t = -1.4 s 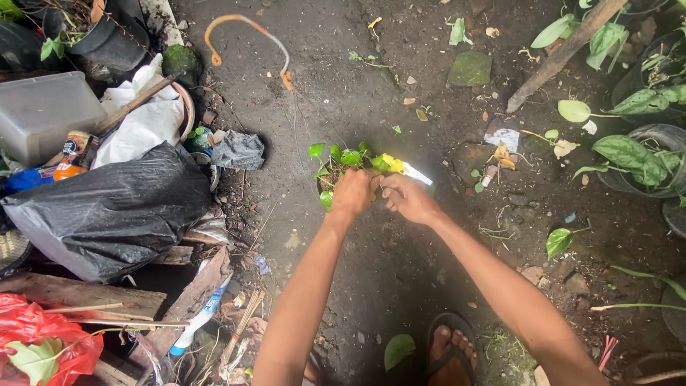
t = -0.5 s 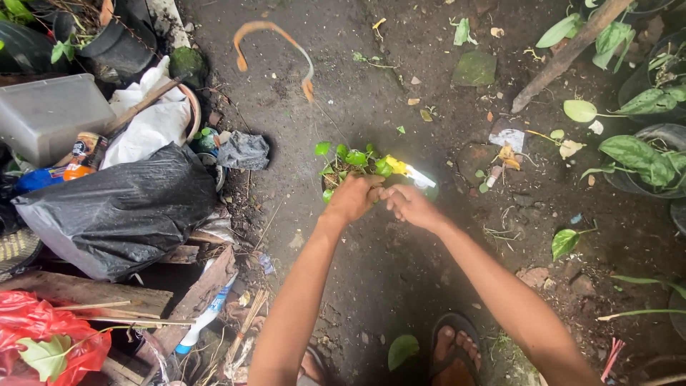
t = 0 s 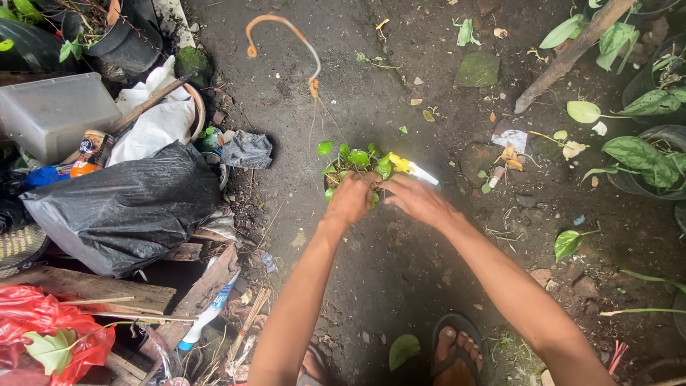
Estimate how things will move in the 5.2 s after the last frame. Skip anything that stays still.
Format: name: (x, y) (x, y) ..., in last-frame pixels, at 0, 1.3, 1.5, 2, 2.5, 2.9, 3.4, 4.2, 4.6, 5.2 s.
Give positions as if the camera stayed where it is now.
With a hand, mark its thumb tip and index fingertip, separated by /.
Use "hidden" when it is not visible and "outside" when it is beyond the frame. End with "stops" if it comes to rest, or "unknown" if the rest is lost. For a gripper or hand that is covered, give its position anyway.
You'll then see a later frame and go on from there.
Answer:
left hand: (368, 192)/(379, 184) (371, 203)/(380, 184) (370, 206)/(382, 184) (373, 198)/(373, 188) (373, 198)/(371, 193) (382, 195)/(373, 193) stops
right hand: (386, 199)/(381, 190) (386, 187)/(385, 180) (394, 189)/(386, 182) (396, 189)/(382, 175) (386, 190)/(378, 178) (385, 195)/(378, 188) (393, 190)/(382, 187) (392, 193)/(386, 190) (396, 194)/(388, 192) (393, 195)/(392, 194)

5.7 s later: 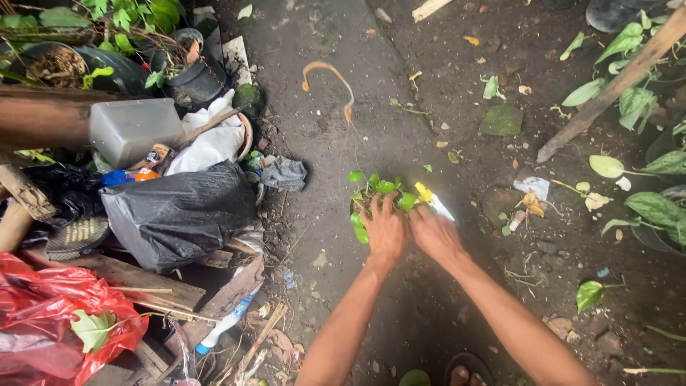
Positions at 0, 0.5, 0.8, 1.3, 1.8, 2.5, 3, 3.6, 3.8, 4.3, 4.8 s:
right hand: (416, 221)/(413, 221) (417, 225)/(415, 228) (405, 229)/(412, 238) (415, 228)/(412, 228) (405, 225)/(416, 228) (402, 224)/(400, 235) (409, 226)/(406, 222) (410, 217)/(406, 216) (411, 216)/(407, 216) (412, 219)/(406, 219) (404, 224)/(403, 218)

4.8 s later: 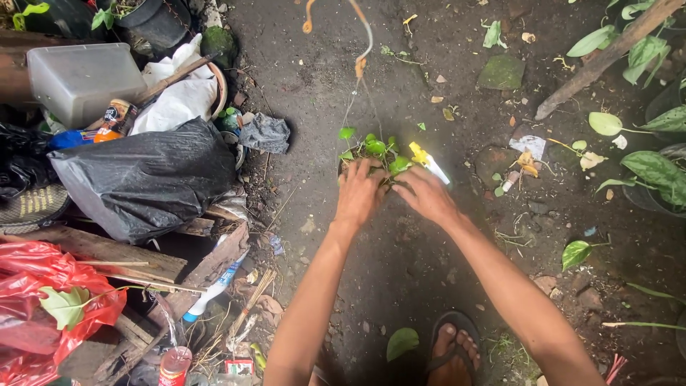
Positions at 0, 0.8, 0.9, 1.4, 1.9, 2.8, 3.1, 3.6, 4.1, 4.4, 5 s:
left hand: (385, 190)/(387, 181) (399, 186)/(398, 190) (395, 186)/(397, 192) (389, 178)/(393, 186) (389, 176)/(386, 185) (391, 179)/(392, 181) (391, 179)/(394, 182) (393, 180)/(393, 186) (404, 198)/(402, 174) (332, 216)/(331, 202) (340, 206)/(348, 205)
right hand: (396, 188)/(395, 182) (403, 178)/(401, 196) (397, 180)/(401, 195) (402, 182)/(400, 185) (394, 184)/(393, 178) (396, 185)/(397, 183) (396, 187)/(403, 184) (399, 184)/(406, 189) (401, 193)/(403, 189) (396, 217)/(401, 218) (355, 202)/(357, 193)

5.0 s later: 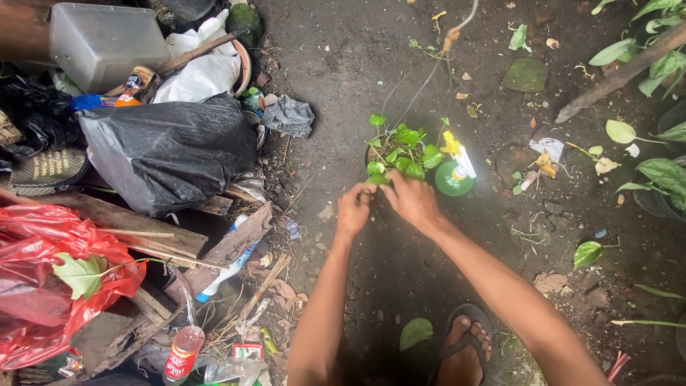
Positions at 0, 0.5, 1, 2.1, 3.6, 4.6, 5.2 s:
small potted plant with wire hanger and hook: (397, 157) (394, 157) (398, 161) (389, 177) (389, 177) (378, 190) (377, 190)
left hand: (367, 191)/(375, 191) (373, 183)/(370, 181) (369, 184)/(372, 181) (376, 119)/(376, 99) (344, 222)/(345, 212) (359, 212)/(360, 213) (366, 219)/(361, 212)
right hand: (384, 188)/(386, 180) (392, 190)/(392, 180) (398, 202)/(398, 188) (432, 196)/(432, 185) (399, 226)/(395, 220) (372, 218)/(368, 217) (378, 217)/(368, 212)

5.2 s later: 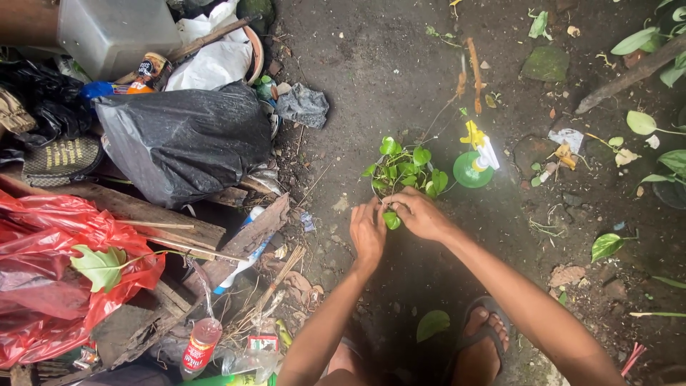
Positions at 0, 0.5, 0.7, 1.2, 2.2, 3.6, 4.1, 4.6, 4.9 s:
left hand: (384, 209)/(378, 202) (381, 207)/(383, 201) (383, 206)/(383, 206) (382, 207)/(382, 211) (379, 209)/(387, 203) (383, 212)/(383, 205) (382, 214)/(380, 208) (376, 219)/(378, 217) (378, 218)/(381, 211)
right hand: (398, 207)/(386, 202) (400, 209)/(386, 202) (398, 204)/(385, 199) (393, 206)/(390, 206) (400, 213)/(393, 204) (398, 210)/(393, 209) (394, 205)/(389, 207) (381, 209)/(381, 206) (388, 208)/(385, 211)

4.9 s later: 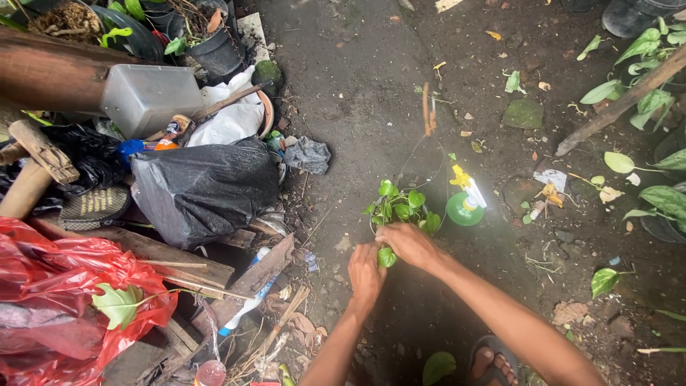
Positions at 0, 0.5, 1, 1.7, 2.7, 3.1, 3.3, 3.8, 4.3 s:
small potted plant with wire hanger and hook: (400, 216) (399, 214) (400, 215) (400, 215) (412, 228) (415, 235) (420, 239) (410, 236) (408, 239)
left hand: (378, 255)/(382, 249) (378, 239)/(385, 241) (381, 246)/(382, 242) (381, 246)/(382, 243) (424, 149)/(445, 151) (427, 162)/(418, 186) (405, 145)/(390, 178) (391, 183)/(394, 159) (388, 178)/(400, 170)
right hand: (387, 245)/(384, 248) (388, 238)/(377, 235) (386, 245)/(383, 244) (389, 246)/(389, 246) (469, 194)/(469, 181) (409, 160)/(406, 147) (437, 132)/(423, 146) (433, 125)/(418, 140) (428, 133)/(406, 142)

